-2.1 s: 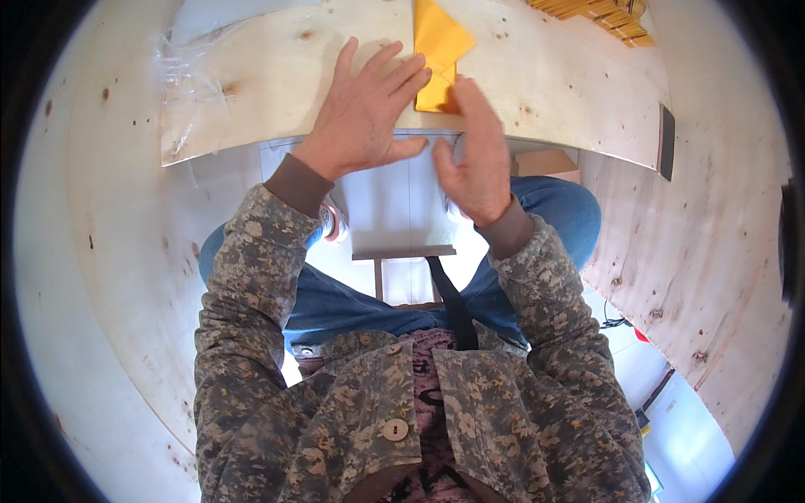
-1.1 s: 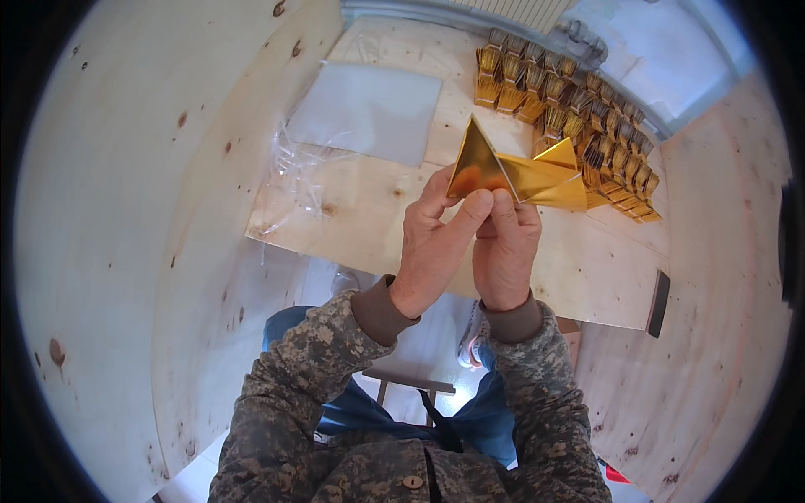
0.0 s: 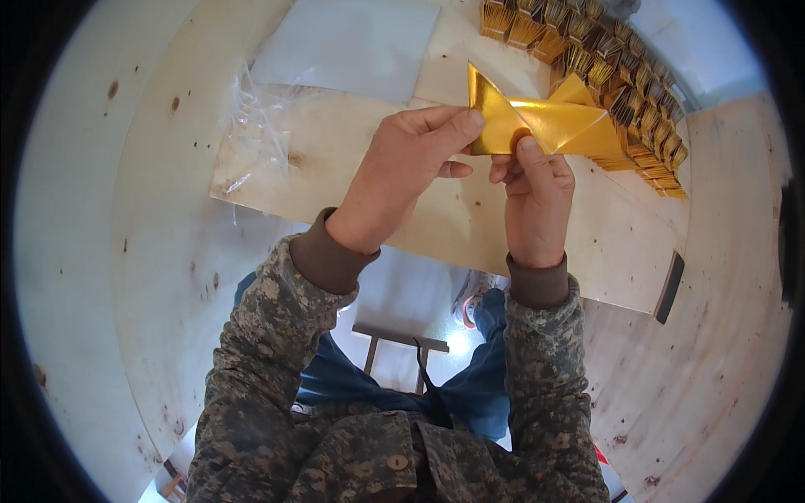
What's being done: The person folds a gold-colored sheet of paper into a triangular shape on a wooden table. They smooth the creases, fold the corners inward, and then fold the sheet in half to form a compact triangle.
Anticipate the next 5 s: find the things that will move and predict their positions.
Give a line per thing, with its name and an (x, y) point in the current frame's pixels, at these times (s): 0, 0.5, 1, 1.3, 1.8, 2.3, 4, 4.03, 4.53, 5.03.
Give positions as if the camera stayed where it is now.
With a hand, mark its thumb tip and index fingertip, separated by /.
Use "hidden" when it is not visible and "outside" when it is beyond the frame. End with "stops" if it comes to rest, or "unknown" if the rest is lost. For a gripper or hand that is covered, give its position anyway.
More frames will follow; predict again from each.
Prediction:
folded gold paper sheet: (538, 124) (532, 126) (535, 128) (533, 131) (531, 133) (528, 130) (544, 161) (544, 161) (541, 163) (539, 167)
left hand: (472, 110)/(488, 124) (466, 111)/(479, 121) (467, 113)/(484, 120) (466, 116)/(481, 121) (470, 117)/(481, 121) (470, 114)/(483, 117) (481, 128)/(493, 137) (480, 128)/(492, 135) (472, 123)/(490, 127) (467, 118)/(484, 115)
right hand: (528, 138)/(508, 135) (518, 138)/(499, 138) (513, 143)/(497, 137) (511, 145)/(494, 138) (508, 146)/(495, 138) (490, 150)/(480, 141) (477, 157)/(472, 144) (476, 158)/(471, 145) (469, 164)/(467, 148) (467, 165)/(464, 149)

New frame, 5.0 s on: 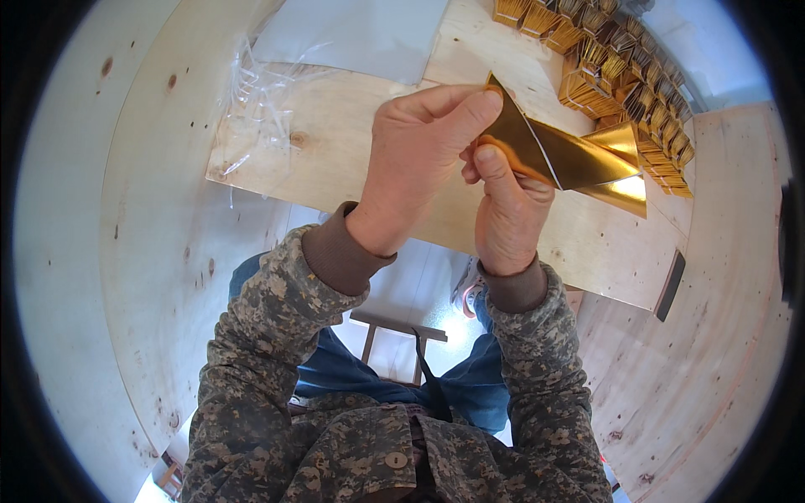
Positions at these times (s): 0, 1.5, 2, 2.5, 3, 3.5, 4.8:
left hand: (485, 101)/(501, 99) (491, 96)/(503, 92) (485, 100)/(499, 94) (502, 120)/(505, 125) (503, 122)/(505, 127) (502, 122)/(505, 123) (489, 108)/(494, 108)

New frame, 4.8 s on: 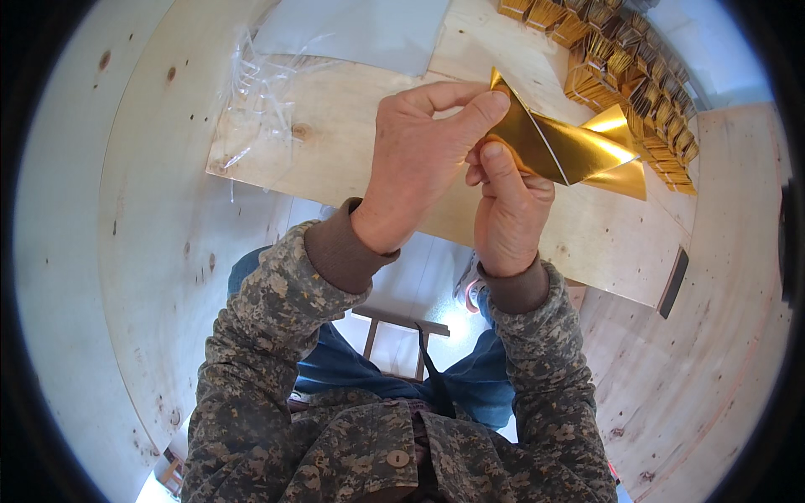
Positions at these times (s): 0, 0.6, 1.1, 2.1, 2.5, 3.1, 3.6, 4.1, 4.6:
folded gold paper sheet: (561, 148) (554, 150) (557, 135) (501, 166) stops
left hand: (497, 99)/(501, 100) (477, 86)/(490, 81) (489, 115)/(493, 119) (455, 279)/(475, 220) (447, 259)/(476, 217) (452, 253)/(479, 213) (463, 250)/(488, 215) (439, 248)/(458, 205) (431, 245)/(446, 196)
right hand: (492, 148)/(486, 133) (480, 152)/(472, 141) (486, 142)/(476, 140) (508, 203)/(512, 218) (509, 243)/(507, 207) (480, 255)/(490, 211) (476, 247)/(491, 209) (480, 249)/(490, 208) (478, 242)/(480, 211)

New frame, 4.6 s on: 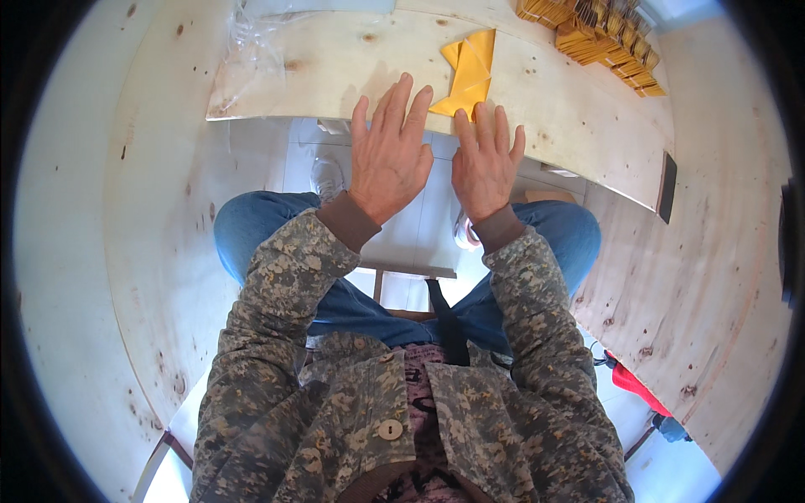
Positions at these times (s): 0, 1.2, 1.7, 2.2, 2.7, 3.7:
folded gold paper sheet: (470, 75) (465, 70) (470, 49) (469, 91) (464, 93) (464, 85)
left hand: (420, 144)/(425, 91) (433, 92)/(420, 71) (443, 47)/(434, 43) (448, 122)/(451, 114) (441, 119)/(448, 113) (437, 114)/(448, 107)
right hand: (464, 149)/(460, 116) (520, 107)/(515, 102) (492, 76)/(491, 70) (512, 86)/(506, 76) (498, 128)/(480, 110) (483, 130)/(480, 107)

